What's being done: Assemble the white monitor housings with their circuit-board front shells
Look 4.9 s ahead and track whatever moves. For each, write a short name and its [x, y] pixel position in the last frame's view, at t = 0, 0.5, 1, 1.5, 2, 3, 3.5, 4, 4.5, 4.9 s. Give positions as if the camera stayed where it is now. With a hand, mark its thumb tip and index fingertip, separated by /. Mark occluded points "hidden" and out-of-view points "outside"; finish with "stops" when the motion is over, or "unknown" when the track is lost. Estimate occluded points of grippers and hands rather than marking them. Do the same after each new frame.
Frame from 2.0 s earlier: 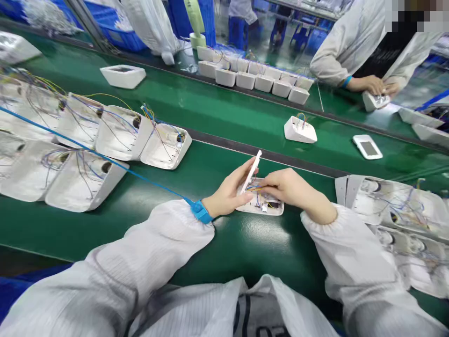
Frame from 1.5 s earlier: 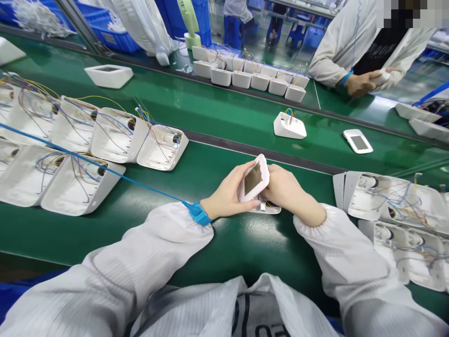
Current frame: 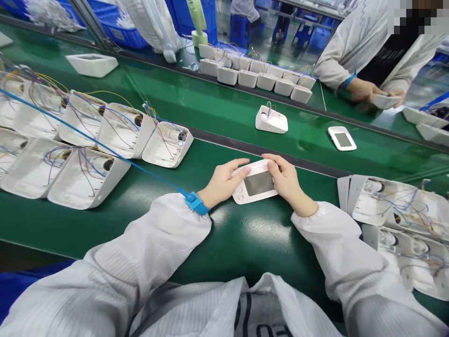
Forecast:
white front shell with screen and circuit board: [255, 183] [254, 187] [254, 190] [257, 183] [247, 178] [273, 193] [270, 189] [275, 153] [222, 89] [222, 89]
white wedge-shaped housing with wires: [256, 188] [254, 192] [255, 194] [258, 187] [249, 183] [273, 181] [271, 176] [276, 158] [222, 94] [222, 94]
white front shell with screen and circuit board: [342, 139] [342, 139] [342, 139] [342, 139] [342, 139] [342, 139] [342, 139] [342, 139] [342, 139] [275, 103]
left hand: [250, 169]/[251, 161] [254, 174]/[257, 175] [257, 182]/[260, 178] [249, 170]/[251, 167] [236, 156]/[241, 156] [250, 175]/[239, 150] [254, 170]/[243, 146] [252, 169]/[249, 152] [249, 157]/[252, 151] [219, 115]/[206, 104]
right hand: [267, 161]/[262, 158] [267, 162]/[261, 162] [266, 165]/[265, 169] [262, 165]/[260, 161] unknown

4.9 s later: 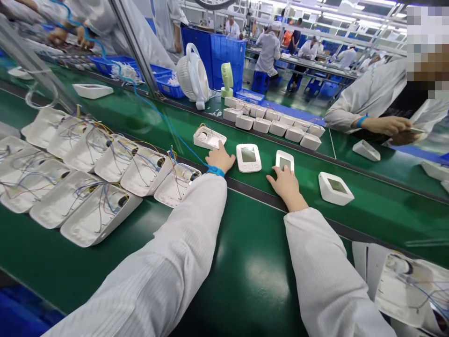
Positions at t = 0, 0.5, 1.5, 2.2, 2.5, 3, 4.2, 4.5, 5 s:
white front shell with screen and circuit board: [285, 163] [289, 189] [296, 309] [282, 264] [284, 264] [279, 262] stops
white wedge-shaped housing with wires: [209, 139] [214, 138] [280, 263] stops
left hand: [233, 157]/[223, 146] [223, 146]/[220, 146] [266, 222]/[271, 205] [272, 232]/[280, 219] [275, 243]/[281, 220] [272, 242]/[279, 225] [274, 244]/[279, 228] [274, 244]/[279, 231] [274, 245]/[281, 234]
right hand: [270, 175]/[274, 168] [296, 192]/[297, 190] [281, 227]/[279, 202] [282, 248]/[277, 246] [285, 233]/[290, 229] [284, 224]/[286, 223] [279, 230]/[276, 230] [277, 230]/[276, 231] [278, 230]/[276, 235]

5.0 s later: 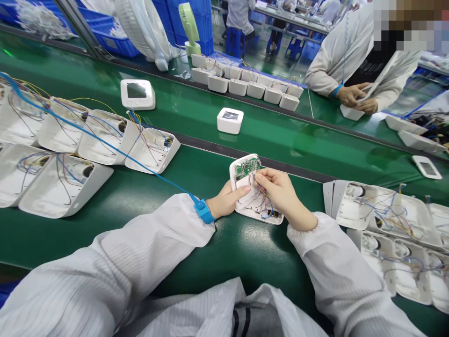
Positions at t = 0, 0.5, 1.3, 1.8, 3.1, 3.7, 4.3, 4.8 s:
white front shell with screen and circuit board: [246, 178] [246, 178] [247, 178] [240, 187] [242, 174] stops

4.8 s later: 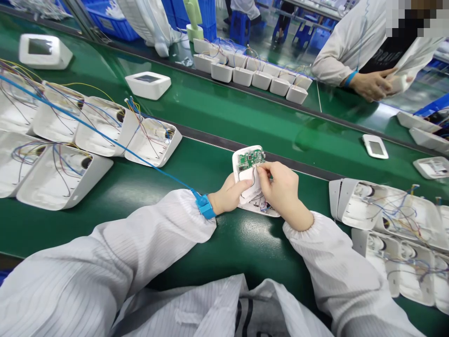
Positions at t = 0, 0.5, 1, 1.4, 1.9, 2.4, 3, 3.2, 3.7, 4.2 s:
white front shell with screen and circuit board: [248, 170] [249, 171] [245, 173] [247, 173] [254, 165] [255, 160] [247, 163] [247, 163] [251, 165] [253, 167]
left hand: [255, 180]/[260, 176] [255, 180]/[260, 177] [252, 179]/[259, 170] [252, 179]/[261, 169] [227, 153]/[247, 148] [257, 182]/[258, 149] [247, 192]/[255, 155] [248, 193]/[255, 154] [251, 195]/[258, 155] [252, 195]/[261, 154]
right hand: [261, 168]/[259, 171] [262, 167]/[261, 170] [259, 168]/[258, 170] [259, 170]/[258, 171] [266, 169]/[264, 169] [273, 160]/[271, 155] [256, 179]/[258, 178] [252, 175]/[256, 177] stops

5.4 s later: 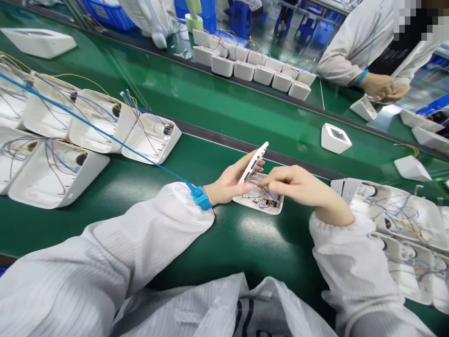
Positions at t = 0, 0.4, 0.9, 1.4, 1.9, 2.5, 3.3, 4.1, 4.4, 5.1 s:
white front shell with screen and circuit board: [253, 163] [255, 163] [260, 170] [259, 174] [269, 187] [268, 194] [258, 181] [266, 187] [258, 174] [258, 166]
white wedge-shaped housing with wires: [259, 195] [259, 195] [259, 195] [263, 196] [266, 197] [267, 199] [259, 186] [266, 191] [259, 179] [259, 169]
left hand: [251, 190]/[262, 156] [252, 190]/[262, 156] [258, 198]/[265, 154] [260, 202]/[265, 156] [259, 208]/[275, 168] [256, 217]/[276, 179] [256, 167]/[259, 167] [261, 179]/[265, 171] [252, 162]/[256, 161] [244, 154]/[248, 151]
right hand: [262, 188]/[258, 191] [259, 197]/[257, 197] [256, 183]/[255, 184] [260, 181]/[258, 182] [266, 179]/[264, 182] [261, 168]/[258, 166] [265, 159]/[263, 159] [266, 160]/[267, 168] [268, 157]/[267, 151] [270, 157]/[270, 145]

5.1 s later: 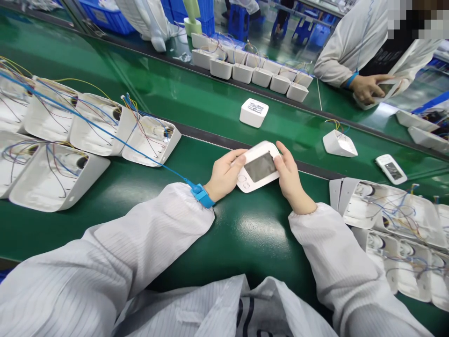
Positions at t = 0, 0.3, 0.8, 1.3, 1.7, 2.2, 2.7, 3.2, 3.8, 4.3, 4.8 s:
white front shell with screen and circuit board: [258, 167] [258, 152] [252, 171] [252, 170] [253, 170] [273, 136] [254, 109] stops
white wedge-shaped housing with wires: [259, 170] [262, 145] [253, 163] [253, 162] [253, 161] [274, 140] [254, 113] stops
white wedge-shaped housing with wires: [340, 144] [340, 144] [340, 144] [340, 144] [340, 144] [340, 144] [301, 155] [257, 167] [253, 188] stops
white front shell with screen and circuit board: [391, 169] [391, 169] [391, 169] [391, 169] [391, 169] [391, 169] [391, 169] [391, 169] [391, 169] [288, 132] [186, 139]
left hand: [244, 155]/[248, 152] [245, 154]/[243, 141] [258, 176]/[247, 146] [259, 175]/[247, 148] [259, 173]/[246, 145] [259, 175]/[260, 154] [258, 175]/[261, 163] [244, 156]/[246, 147] [253, 173]/[259, 169] [252, 165]/[255, 164] [242, 159]/[251, 145]
right hand: [269, 159]/[269, 147] [265, 165]/[267, 150] [256, 175]/[258, 157] [257, 175]/[259, 158] [258, 173]/[258, 155] [287, 137]/[279, 147] unknown

